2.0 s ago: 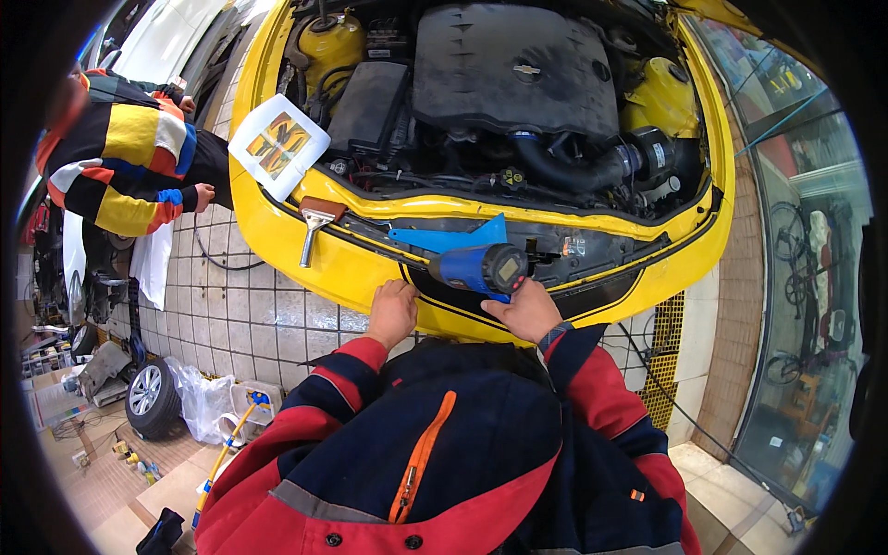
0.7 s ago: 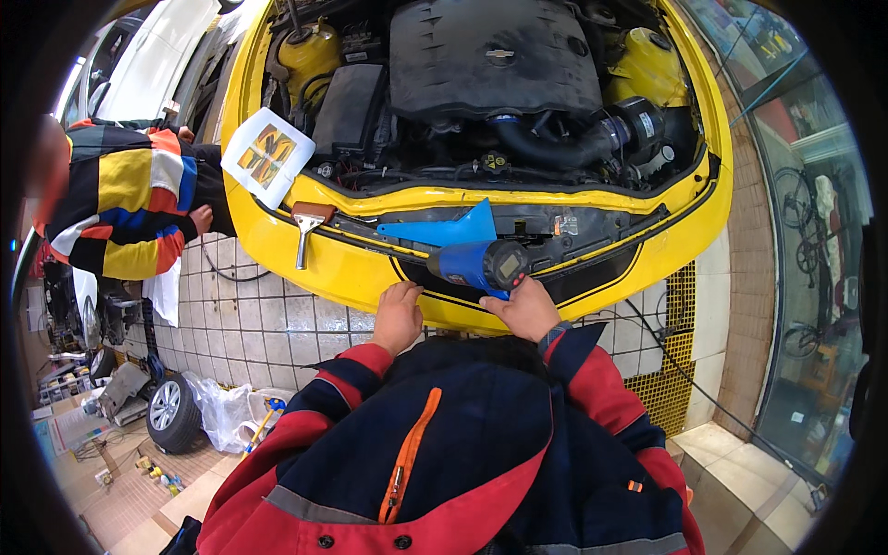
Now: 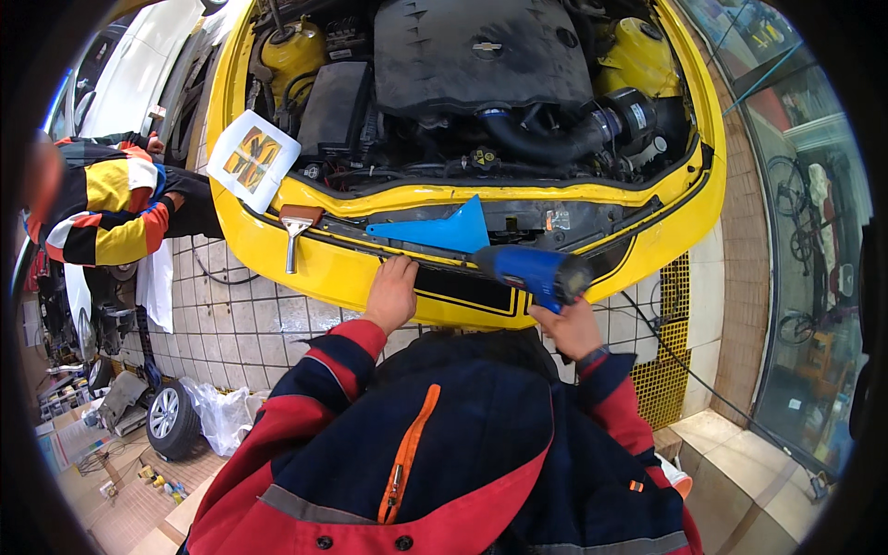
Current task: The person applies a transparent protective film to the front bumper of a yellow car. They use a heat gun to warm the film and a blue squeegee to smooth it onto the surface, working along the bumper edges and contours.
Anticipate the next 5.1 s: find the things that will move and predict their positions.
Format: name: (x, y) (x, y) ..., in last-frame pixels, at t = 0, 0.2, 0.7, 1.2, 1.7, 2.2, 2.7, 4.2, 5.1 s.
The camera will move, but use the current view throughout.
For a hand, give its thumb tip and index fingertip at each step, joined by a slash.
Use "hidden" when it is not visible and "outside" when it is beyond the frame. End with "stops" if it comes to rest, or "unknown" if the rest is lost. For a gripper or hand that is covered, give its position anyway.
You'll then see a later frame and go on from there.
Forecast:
blue heat gun: (536, 273) (574, 296) (491, 274) (544, 291) (606, 342) (594, 371) (545, 337) (584, 323) (578, 291)
left hand: (410, 287)/(416, 263) (413, 284)/(417, 269) (408, 299)/(412, 281) (431, 277)/(416, 257) (427, 272)/(411, 253) (424, 262)/(408, 237) (424, 279)/(408, 284) (429, 266)/(430, 280) (428, 285)/(425, 288)
right hand: (530, 308)/(536, 297) (558, 329)/(566, 315) (495, 307)/(501, 292) (542, 328)/(545, 307) (587, 371)/(592, 372) (571, 395)/(578, 393) (532, 368)/(539, 351) (570, 355)/(581, 337) (567, 329)/(575, 312)

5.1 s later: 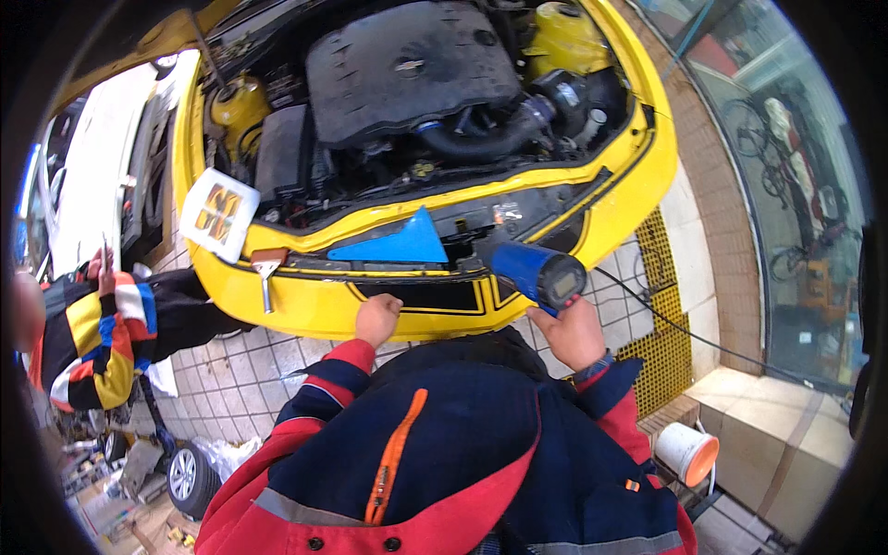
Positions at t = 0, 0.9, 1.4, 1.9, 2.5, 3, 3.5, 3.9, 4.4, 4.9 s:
blue heat gun: (533, 273) (479, 274) (448, 273) (454, 274) (554, 290) (656, 311) (604, 291) (515, 283) (483, 276) (451, 270)
left hand: (398, 301)/(397, 305) (392, 306)/(399, 280) (383, 337)/(383, 314) (396, 316)/(400, 293) (404, 299)/(408, 286) (403, 304)/(405, 281) (415, 309)/(420, 286) (418, 305)/(423, 282) (407, 321)/(415, 305) (401, 322)/(405, 311)
right hand: (529, 312)/(535, 295) (487, 314)/(489, 292) (456, 307)/(465, 288) (461, 308)/(473, 291) (545, 324)/(551, 312) (635, 336)/(637, 330) (593, 324)/(596, 321) (520, 318)/(520, 304) (494, 308)/(493, 292) (463, 298)/(466, 283)

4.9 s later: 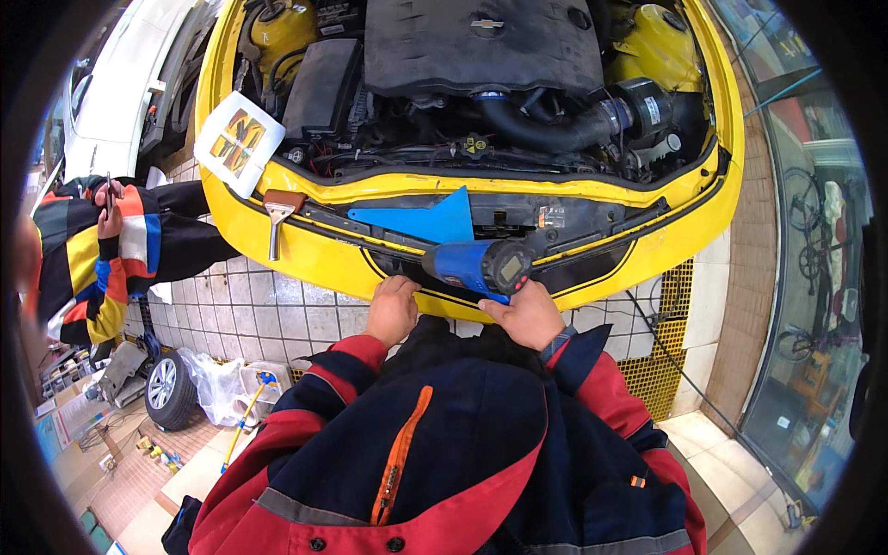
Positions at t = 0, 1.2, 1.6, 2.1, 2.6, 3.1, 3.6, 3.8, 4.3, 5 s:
blue heat gun: (477, 268) (562, 299) (610, 292) (527, 288) (512, 279) (511, 276) (604, 315) (621, 324) (587, 321) (535, 289)
left hand: (410, 299)/(418, 289) (414, 256)/(418, 268) (393, 280)/(394, 278) (416, 284)/(422, 260) (421, 286)/(424, 257) (435, 291)/(443, 271) (443, 290)/(456, 266) (429, 278)/(443, 258) (449, 292)/(464, 270) (449, 301)/(463, 282)
right hand: (482, 303)/(489, 285) (549, 340)/(558, 313) (589, 328)/(589, 317) (521, 330)/(526, 310) (511, 319)/(517, 293) (513, 316)/(521, 294) (587, 344)/(592, 345) (599, 354)/(602, 359) (569, 356)/(575, 349) (530, 327)/(539, 309)

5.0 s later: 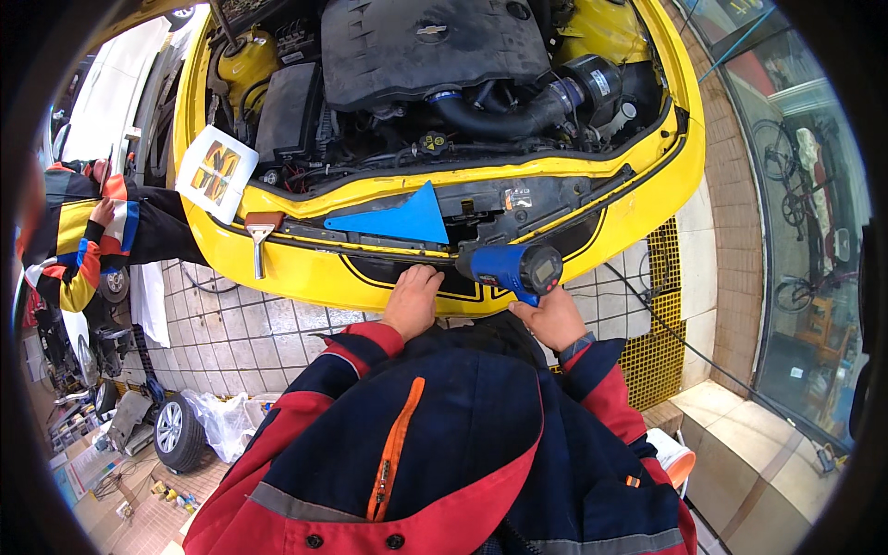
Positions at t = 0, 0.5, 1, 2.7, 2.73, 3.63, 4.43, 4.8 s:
blue heat gun: (511, 268) (551, 275) (570, 277) (563, 384) (564, 385) (541, 355) (533, 348) (559, 386)
left hand: (431, 295)/(442, 274) (444, 291)/(456, 265) (447, 282)/(456, 259) (457, 262)/(447, 247) (457, 266)/(449, 247) (457, 263)/(444, 247) (448, 282)/(465, 260) (453, 267)/(459, 263)
right hand: (512, 305)/(518, 287) (545, 311)/(550, 298) (559, 312)/(566, 305) (539, 405)/(545, 405) (539, 404)/(545, 404) (522, 380)/(536, 362) (510, 369)/(520, 365) (533, 397)/(546, 393)

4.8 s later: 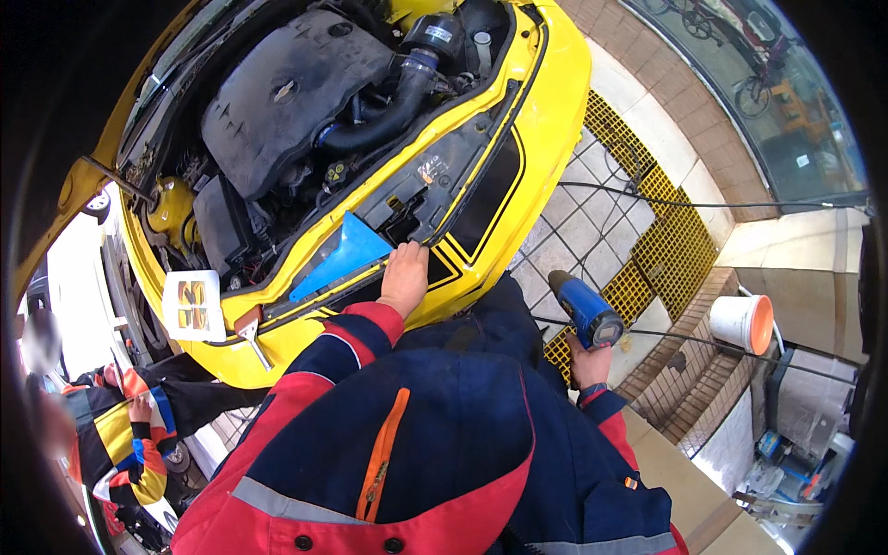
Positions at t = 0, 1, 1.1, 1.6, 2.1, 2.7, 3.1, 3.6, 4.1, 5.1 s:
blue heat gun: (586, 308) (593, 315) (594, 314) (597, 292) (577, 249) (531, 210) (515, 199) (510, 190) (532, 158) (536, 127)
left hand: (421, 264)/(424, 257) (425, 256)/(405, 246) (422, 256)/(402, 241) (411, 214)/(400, 226) (431, 276)/(427, 251) (438, 268)/(432, 256) (442, 266)/(435, 254) (443, 265)/(438, 255) (444, 264)/(433, 253) (445, 263)/(433, 251)
right hand: (568, 334)/(578, 323) (574, 338)/(590, 324) (576, 338)/(591, 324) (580, 320)/(590, 304) (570, 280)/(577, 267) (541, 244)/(538, 226) (526, 233)/(531, 224) (521, 225)/(523, 202) (545, 191)/(553, 185) (550, 159)/(565, 162)

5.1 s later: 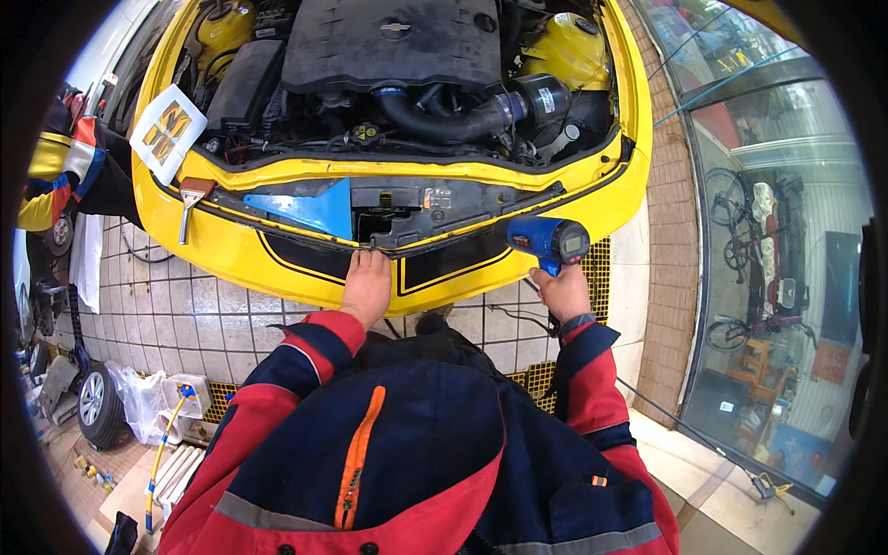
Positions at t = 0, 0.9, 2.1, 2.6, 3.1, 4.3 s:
blue heat gun: (544, 239) (533, 236) (525, 250) (588, 304) (609, 300) (614, 294)
left hand: (384, 275)/(382, 258) (384, 275)/(382, 257) (380, 281)/(381, 253) (426, 281)/(429, 251) (402, 258)/(402, 237) (432, 255)/(442, 233)
right hand: (532, 270)/(540, 281) (525, 269)/(533, 281) (516, 283)/(522, 284) (574, 329)/(577, 332) (599, 322)/(600, 326) (603, 317)/(604, 322)

